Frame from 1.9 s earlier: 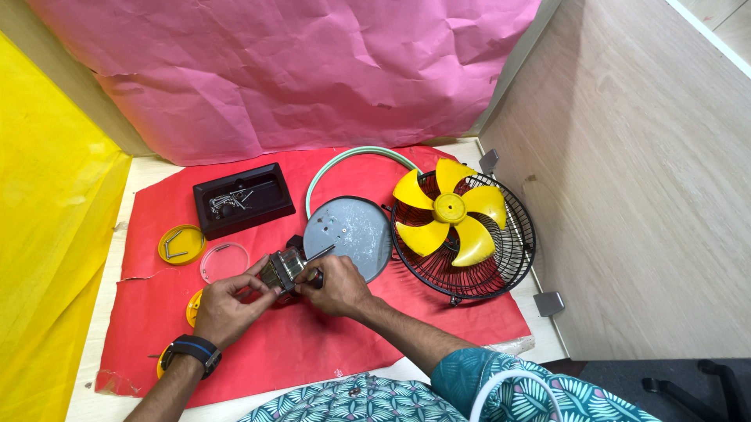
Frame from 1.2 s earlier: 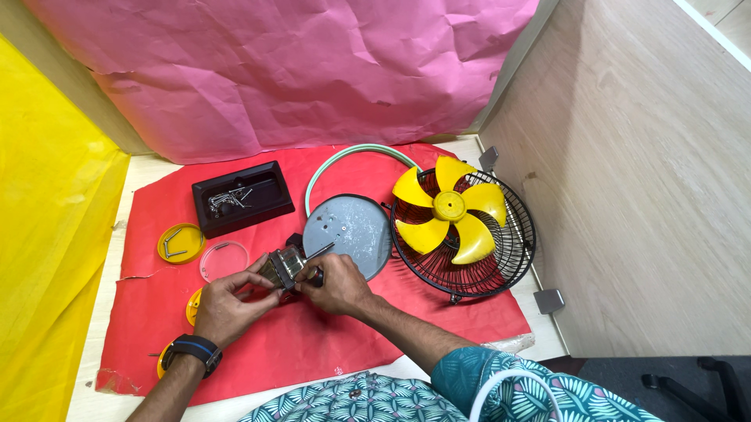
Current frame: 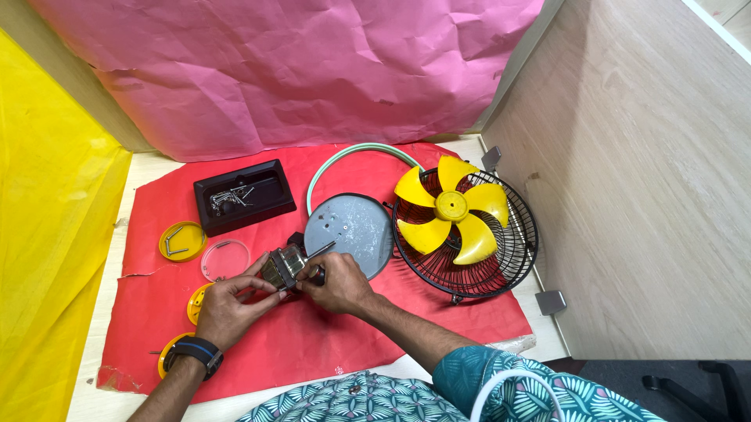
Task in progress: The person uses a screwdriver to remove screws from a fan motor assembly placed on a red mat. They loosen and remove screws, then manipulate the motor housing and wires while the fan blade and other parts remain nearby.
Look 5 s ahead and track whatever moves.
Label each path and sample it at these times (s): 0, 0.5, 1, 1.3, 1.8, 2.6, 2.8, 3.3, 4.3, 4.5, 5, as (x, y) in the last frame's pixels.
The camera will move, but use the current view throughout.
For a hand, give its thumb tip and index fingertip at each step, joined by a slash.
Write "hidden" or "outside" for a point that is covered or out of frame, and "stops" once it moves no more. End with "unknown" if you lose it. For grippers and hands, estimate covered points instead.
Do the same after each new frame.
small metal nut: hidden hidden hidden (286, 295) (290, 321) (290, 321) (291, 322) hidden hidden hidden hidden
left hand: (277, 298)/(275, 290) (276, 298)/(274, 292) (275, 299)/(275, 292) (277, 300)/(273, 293) (276, 302)/(273, 293) (282, 324)/(272, 319) (295, 330)/(281, 320) (269, 318)/(267, 314) (245, 286)/(241, 269) (274, 304)/(257, 275) (282, 297)/(261, 264)

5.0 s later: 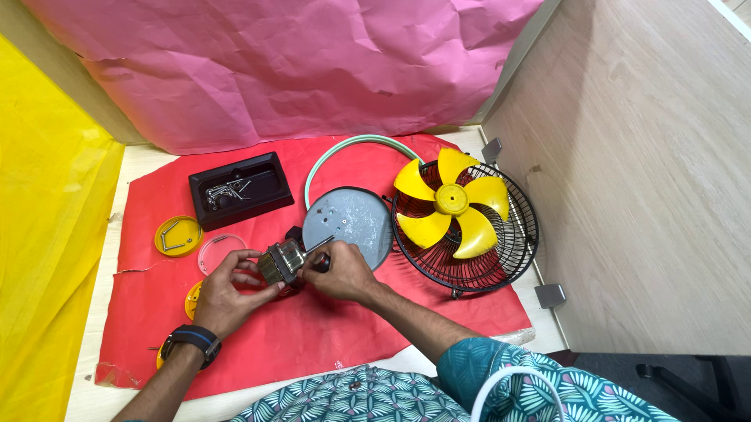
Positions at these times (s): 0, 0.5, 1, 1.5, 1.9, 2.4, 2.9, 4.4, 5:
black-handled screwdriver: (322, 264) (355, 297) (351, 292) (360, 297) (392, 308) (380, 308) (372, 296) (375, 280) (366, 298)
round grey fan base: (347, 229) (347, 229) (347, 229) (347, 229) (346, 235) (347, 221) (341, 205) (360, 189) (359, 187)
long metal screw: hidden (300, 266) (293, 253) (167, 238) (170, 230) (170, 230) (170, 230) hidden hidden
left hand: (280, 290)/(258, 257) (283, 290)/(260, 252) (289, 262)/(284, 255) (171, 238)/(171, 245) (266, 244)/(264, 242) (282, 249)/(279, 249) (280, 247)/(279, 247) (297, 274)/(275, 239) (291, 278)/(284, 246)
right hand: (304, 275)/(307, 273) (310, 262)/(315, 264) (305, 250)/(308, 254) (318, 256)/(318, 261) (341, 272)/(350, 277) (366, 264)/(366, 264) (355, 248)/(355, 245) (370, 234)/(367, 220) (338, 259)/(329, 247)

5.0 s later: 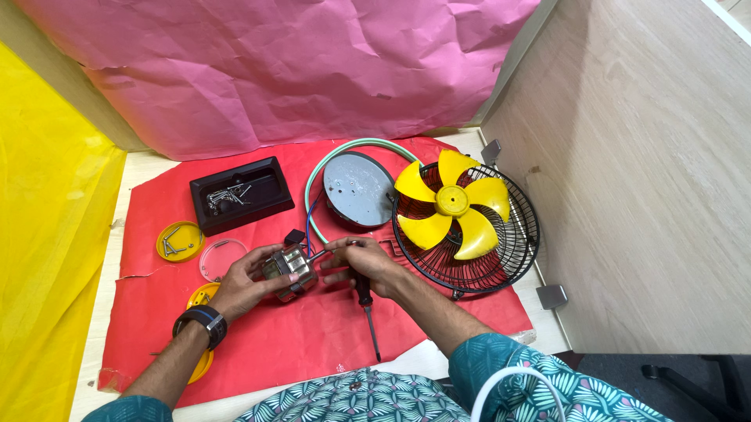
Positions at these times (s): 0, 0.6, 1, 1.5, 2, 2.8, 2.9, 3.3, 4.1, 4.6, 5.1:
black-handled screwdriver: (365, 299) (359, 303) (355, 257) (358, 262) (359, 263) (360, 266) (360, 265) (359, 264) (354, 264) (354, 261) (354, 257)
left hand: (290, 281)/(282, 249) (307, 302)/(276, 248) (301, 306)/(280, 244) (281, 297)/(276, 282) (281, 298)/(282, 289) stops
right hand: (336, 261)/(327, 249) (335, 269)/(316, 264) (377, 225)/(372, 233) (395, 228)/(390, 244) (395, 232)/(390, 245) (397, 232)/(393, 246) (397, 233)/(393, 246) (396, 235)/(391, 246) (378, 245)/(380, 248) (378, 235)/(382, 238) (387, 229)/(385, 230)

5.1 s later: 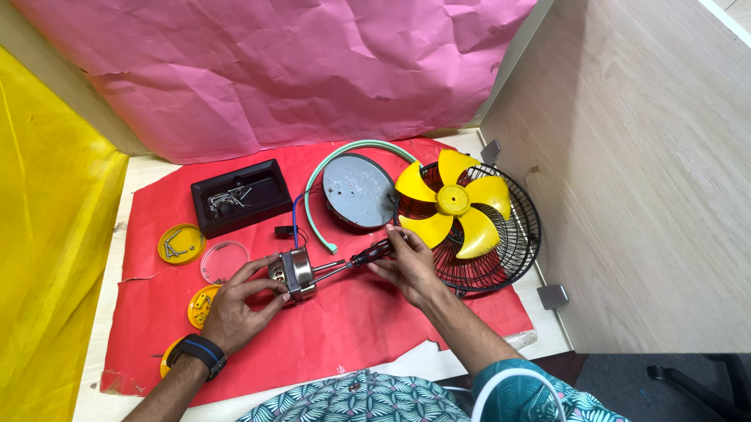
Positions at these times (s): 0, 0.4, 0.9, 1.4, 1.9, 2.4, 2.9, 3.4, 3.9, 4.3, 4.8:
right hand: (390, 231)/(388, 232) (395, 237)/(391, 226) (381, 240)/(401, 239) (380, 241)/(397, 236) (379, 238)/(396, 232) (381, 237)/(398, 233) (380, 240)/(397, 230) (379, 238)/(395, 225) (381, 238)/(396, 226) (381, 235)/(400, 228) (385, 233)/(403, 228)

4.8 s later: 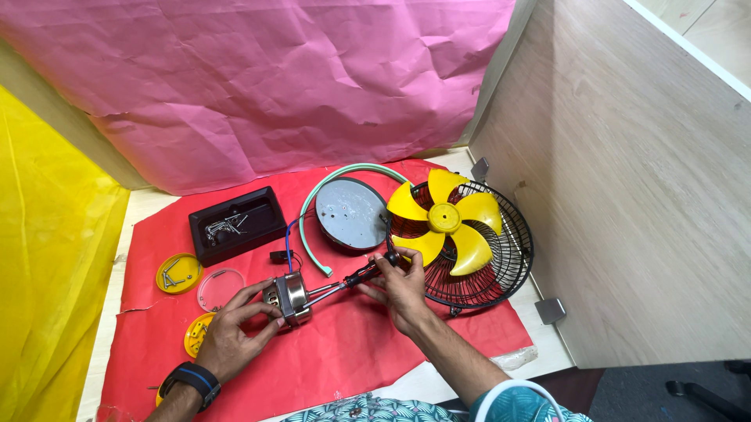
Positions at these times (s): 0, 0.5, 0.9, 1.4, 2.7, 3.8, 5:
black-handled screwdriver: (353, 279) (352, 280) (350, 280) (350, 282) (348, 281) (350, 286) (310, 307)
right hand: (376, 257)/(394, 251) (375, 259)/(392, 251) (379, 256)/(390, 252) (378, 261)/(394, 255) (379, 260)/(391, 253) (384, 263)/(394, 257) (288, 323)/(293, 314)

